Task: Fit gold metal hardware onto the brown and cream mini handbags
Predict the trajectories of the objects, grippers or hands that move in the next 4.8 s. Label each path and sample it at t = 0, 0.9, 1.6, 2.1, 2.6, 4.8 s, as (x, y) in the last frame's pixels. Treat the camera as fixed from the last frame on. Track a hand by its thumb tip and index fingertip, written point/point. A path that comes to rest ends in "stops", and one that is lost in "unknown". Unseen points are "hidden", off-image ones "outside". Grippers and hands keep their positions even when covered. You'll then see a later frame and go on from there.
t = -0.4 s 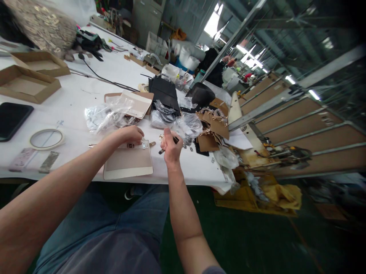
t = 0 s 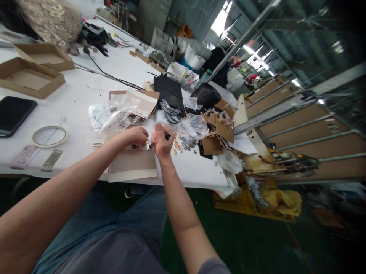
dark flat metal hand tool: (160, 142) (153, 139) (155, 138) (158, 138) (156, 139) (150, 141)
right hand: (158, 125)/(159, 139) (156, 123)/(156, 140) (156, 122)/(155, 140) (163, 120)/(162, 138) (161, 109)/(162, 128) (152, 124)/(153, 139)

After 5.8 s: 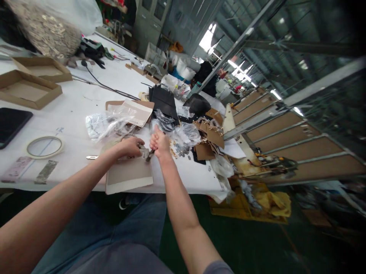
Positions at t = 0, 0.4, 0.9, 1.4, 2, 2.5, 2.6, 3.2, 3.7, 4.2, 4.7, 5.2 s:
dark flat metal hand tool: (153, 150) (166, 169) (162, 166) stops
small metal backing plate: hidden hidden hidden hidden hidden hidden hidden hidden (179, 149) (177, 142) (120, 153) (114, 151)
left hand: (141, 155)/(144, 146) (140, 154)/(144, 144) (145, 152)/(148, 146) (126, 150)/(126, 144) (122, 154)/(120, 147) (121, 153)/(120, 147) (121, 153)/(119, 146) (121, 153)/(119, 147) (119, 153)/(119, 148) (118, 153)/(120, 148) (116, 155)/(121, 149) (115, 153)/(118, 148)
right hand: (157, 125)/(159, 140) (156, 149)/(162, 158) (147, 159)/(145, 152) (146, 159)/(144, 152) (145, 159)/(145, 153) (182, 147)/(179, 146) (185, 149)/(182, 148) (181, 151)/(180, 151) (181, 151)/(178, 150) (179, 144)/(176, 143) (125, 157)/(118, 155) (114, 157)/(114, 152)

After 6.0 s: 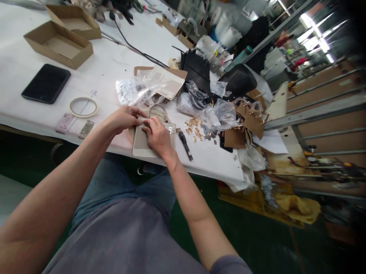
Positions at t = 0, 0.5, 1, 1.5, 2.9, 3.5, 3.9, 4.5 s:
right hand: (143, 126)/(142, 122) (143, 125)/(142, 122) (144, 125)/(143, 122) (144, 124)/(143, 123) (146, 123)/(144, 119) (149, 127)/(143, 125) (148, 129)/(142, 125) (187, 132)/(191, 132)

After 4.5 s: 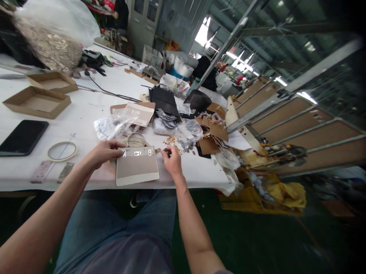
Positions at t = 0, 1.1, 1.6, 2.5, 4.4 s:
brown and cream mini handbag panel: (137, 166) (134, 165) (131, 166) (129, 167) (128, 167)
dark flat metal hand tool: (169, 158) (177, 160) (144, 147) (132, 145) (133, 146)
left hand: (125, 154)/(126, 149) (122, 154)/(125, 149) (122, 153)/(125, 149) (120, 153)/(125, 149) (118, 156)/(125, 149)
right hand: (164, 152)/(167, 152) (177, 147)/(178, 159) (143, 125)/(144, 144) (125, 126)/(128, 142) (128, 126)/(130, 142)

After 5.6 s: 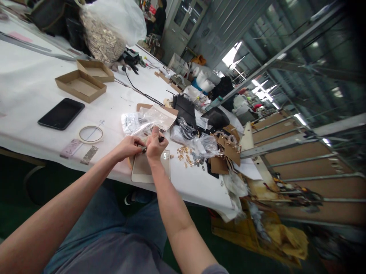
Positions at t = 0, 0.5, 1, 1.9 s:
brown and cream mini handbag panel: (147, 165) (147, 166) (151, 167) (165, 170)
dark flat metal hand tool: hidden (155, 146) (165, 145) (184, 167)
left hand: (142, 151)/(147, 148) (141, 151)/(147, 148) (147, 152)/(148, 146) (152, 154)/(153, 150)

